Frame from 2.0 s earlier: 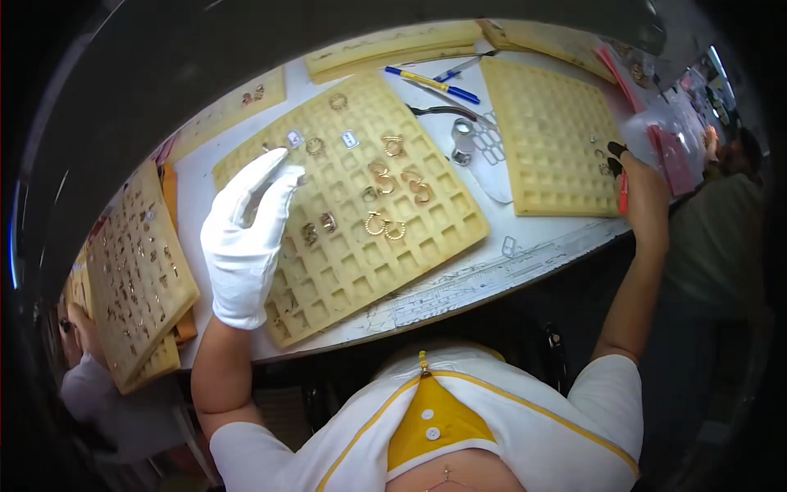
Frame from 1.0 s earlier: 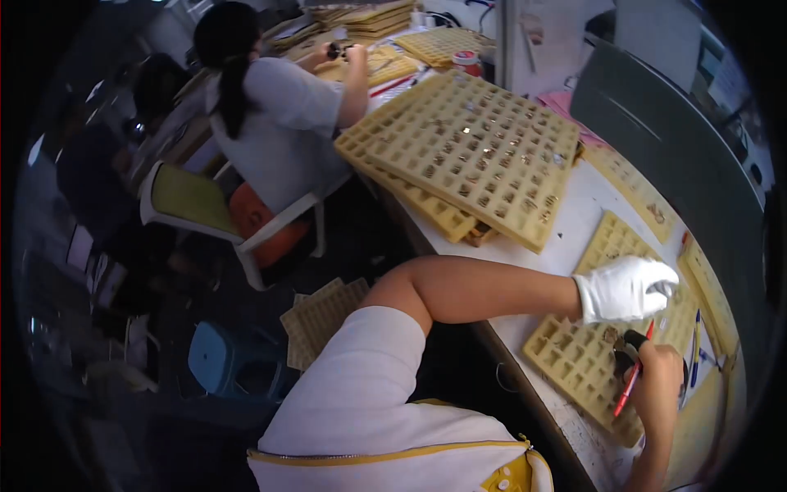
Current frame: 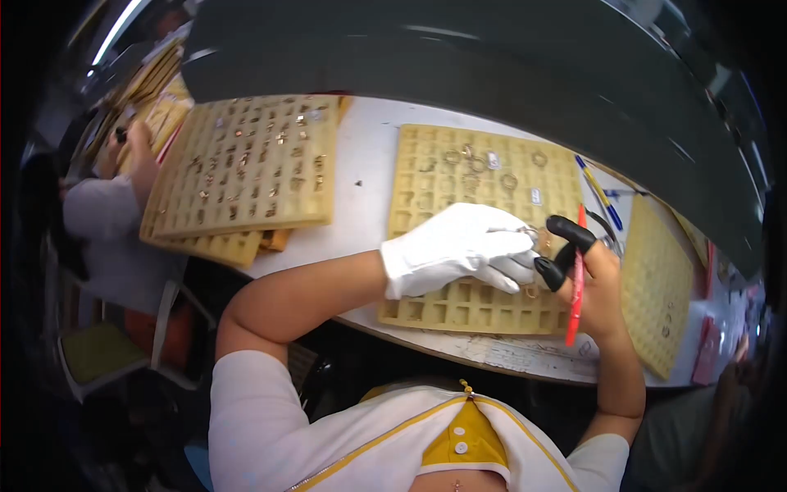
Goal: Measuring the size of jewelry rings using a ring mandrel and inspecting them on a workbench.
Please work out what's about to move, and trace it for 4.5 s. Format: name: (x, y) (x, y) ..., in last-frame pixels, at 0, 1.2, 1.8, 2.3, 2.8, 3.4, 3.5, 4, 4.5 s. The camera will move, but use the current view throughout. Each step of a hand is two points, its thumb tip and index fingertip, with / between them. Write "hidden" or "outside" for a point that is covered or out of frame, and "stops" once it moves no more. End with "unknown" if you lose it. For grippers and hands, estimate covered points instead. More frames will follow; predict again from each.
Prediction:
red marker pen: (577, 277) (556, 294) (562, 295) (557, 297) stops
ring with red stones: (541, 241) (533, 259) stops
left hand: (531, 234)/(535, 243) (527, 262)/(530, 264) (519, 273)/(524, 253) (524, 261)/(531, 257) (522, 276)/(527, 253) (524, 267)/(529, 259) (522, 259)/(526, 255) (522, 281)/(530, 247) (522, 282)/(532, 246)
right hand: (543, 270)/(553, 227) (537, 296)/(539, 253) (544, 288)/(541, 246) (533, 303)/(541, 254) (542, 294)/(544, 251) (543, 293)/(542, 252) (538, 300)/(542, 256) (542, 290)/(547, 256) (537, 289)/(546, 259)

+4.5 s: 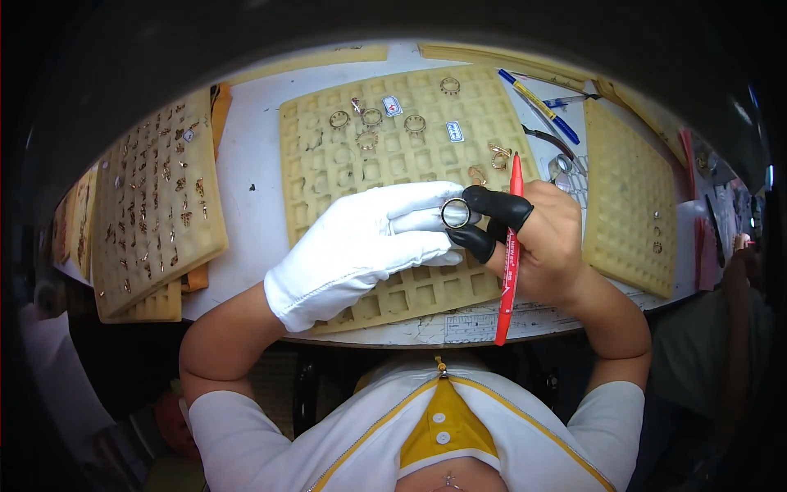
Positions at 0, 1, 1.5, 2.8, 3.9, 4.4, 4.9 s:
red marker pen: (512, 250) (565, 193) (569, 187) (530, 277) (534, 274) (571, 170) (570, 187)
ring with red stones: (456, 213) (448, 214) (450, 221) (456, 229) (459, 227) (452, 226) (452, 227)
metal jeweler's loupe: (561, 171) (559, 168) (561, 167) (449, 259) (455, 254) (563, 147) (554, 168)
left hand: (449, 245)/(457, 191) (453, 240)/(455, 192) (452, 245)/(459, 195) (459, 262)/(467, 215) (458, 258)/(461, 212) (447, 250)/(457, 208) (448, 249)/(454, 210)
right hand: (482, 239)/(478, 204) (577, 188)/(583, 186) (584, 184)/(586, 178) (502, 289)/(488, 253) (496, 280)/(500, 250) (584, 166)/(592, 163) (576, 187)/(588, 182)

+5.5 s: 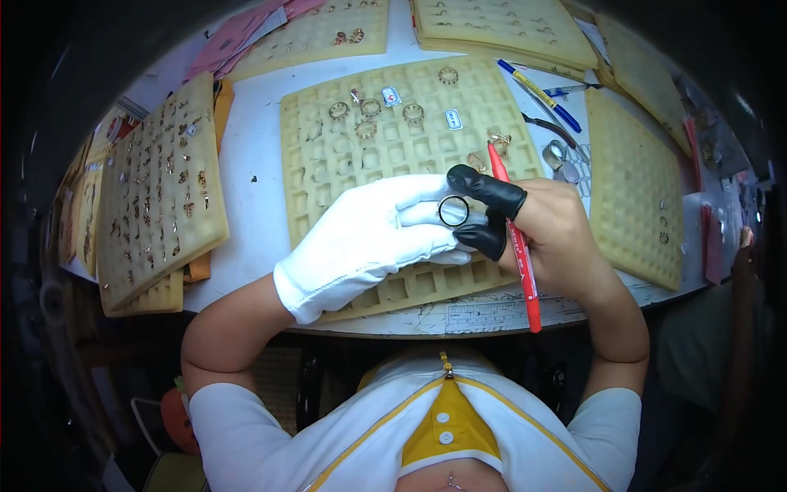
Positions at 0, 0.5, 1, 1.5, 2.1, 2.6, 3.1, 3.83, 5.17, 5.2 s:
red marker pen: (516, 236) (512, 249) (519, 246) (520, 237) (510, 238) (513, 235) (506, 241) (514, 243) (505, 255) (507, 252)
ring with red stones: (453, 210) (454, 219) (459, 212) (459, 212) (458, 215) (465, 214) (457, 217) (466, 208) (459, 227) (461, 224)
left hand: (452, 233)/(464, 191) (449, 215)/(463, 203) (449, 239)/(465, 194) (442, 246)/(458, 201) (453, 221)/(475, 205) (453, 243)/(467, 206) (449, 218)/(459, 209) (445, 233)/(460, 194) (450, 226)/(459, 227) (448, 221)/(461, 224)
right hand: (494, 245)/(506, 223) (487, 247)/(501, 229) (487, 237)/(477, 200) (477, 240)/(475, 185) (472, 242)/(463, 186) (467, 238)/(478, 196) (470, 243)/(470, 190) (472, 233)/(478, 186) (468, 249)/(472, 208) (470, 246)/(472, 206)

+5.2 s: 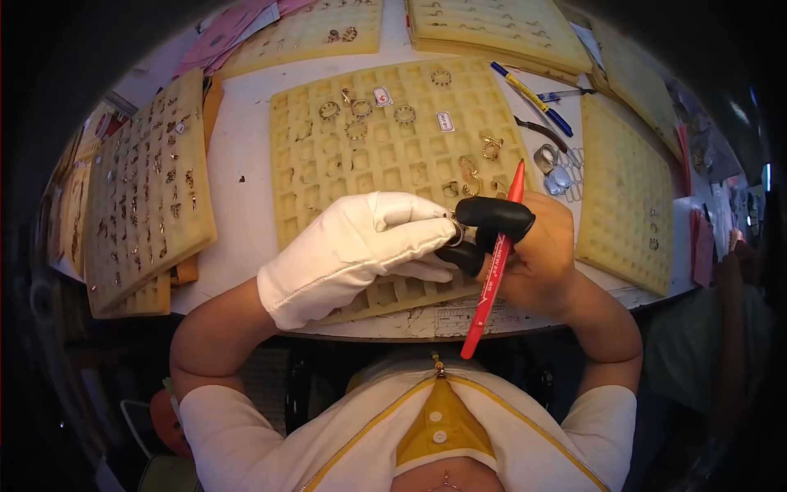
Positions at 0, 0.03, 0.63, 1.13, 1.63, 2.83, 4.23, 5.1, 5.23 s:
red marker pen: (497, 258) (498, 256) (507, 246) (495, 248) (515, 256) (513, 263) stops
ring with red stones: (451, 230) (453, 228) (460, 214) (453, 221) (449, 206) (454, 212) stops
left hand: (442, 230)/(451, 230) (441, 224)/(452, 227) (444, 229)/(465, 215) (440, 229)/(447, 223) (432, 230)/(442, 195) (431, 232)/(440, 203) (431, 231)/(435, 207) (425, 228)/(434, 198) (433, 230)/(439, 200)
right hand: (460, 252)/(464, 211) (462, 249)/(464, 209) (460, 238)/(474, 200) (462, 245)/(460, 198) (469, 231)/(471, 192) (469, 238)/(475, 203) (470, 237)/(473, 192) (489, 234)/(476, 196) (484, 232)/(473, 194)

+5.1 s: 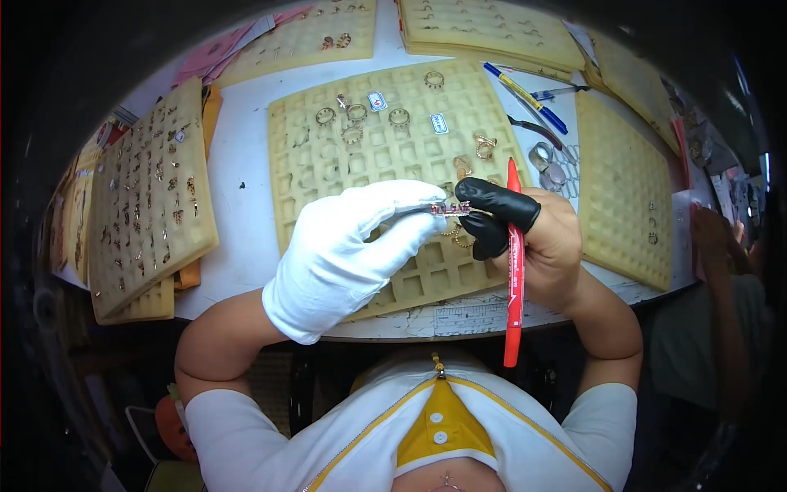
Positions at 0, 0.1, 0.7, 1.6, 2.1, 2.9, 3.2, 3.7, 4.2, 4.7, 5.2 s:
red marker pen: (515, 262) (513, 261) (505, 256) (510, 253) (509, 257) (511, 261) (501, 255) (521, 252) (520, 252) (489, 251) (445, 235)
ring with red stones: (450, 209) (451, 208) (449, 208) (449, 210) (448, 208) (447, 210) (444, 209) (449, 213) (453, 207) (434, 208) (400, 195)
left hand: (420, 227)/(428, 198) (427, 228)/(433, 199) (429, 229)/(430, 194) (419, 228)/(428, 200) (416, 225)/(424, 198) (427, 228)/(433, 199) (419, 226)/(430, 198) (426, 230)/(434, 201) (424, 228)/(429, 200) (414, 222)/(420, 199) (373, 211)/(370, 171)
right hand: (484, 232)/(469, 194) (479, 230)/(467, 193) (473, 227)/(467, 191) (465, 233)/(463, 187) (471, 230)/(466, 190) (473, 234)/(466, 197) (464, 231)/(458, 187) (468, 236)/(461, 195) (468, 234)/(463, 192) (451, 231)/(446, 195) (437, 230)/(462, 217)

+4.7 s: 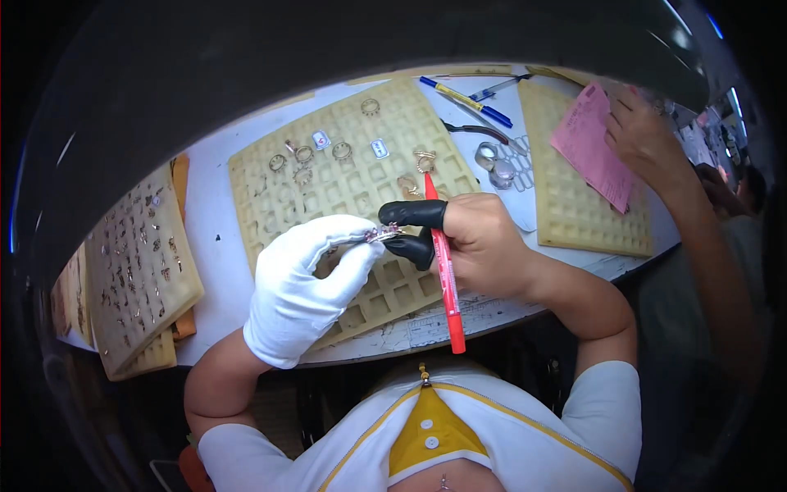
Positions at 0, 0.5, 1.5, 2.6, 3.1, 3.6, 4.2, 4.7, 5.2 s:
red marker pen: (443, 262) (400, 255) (397, 313) (562, 103) (564, 103) (537, 98) (512, 100) (511, 100) (521, 92)
ring with red stones: (384, 232) (352, 227) (241, 226) (282, 255) (287, 253) stops
left hand: (367, 249)/(367, 228) (334, 246)/(324, 210) (252, 238)/(244, 230) (274, 280)/(266, 261) (278, 282)/(270, 264) (252, 234)/(242, 240) (236, 210)/(239, 205) (265, 197)/(269, 188) (244, 213)/(247, 204)
right hand: (404, 250)/(391, 219) (392, 252)/(413, 235) (400, 314)/(420, 303) (556, 95)/(550, 98) (557, 94)/(550, 98) (524, 107)/(517, 110) (492, 107)/(481, 119) (498, 106)/(486, 122) (503, 99)/(492, 107)

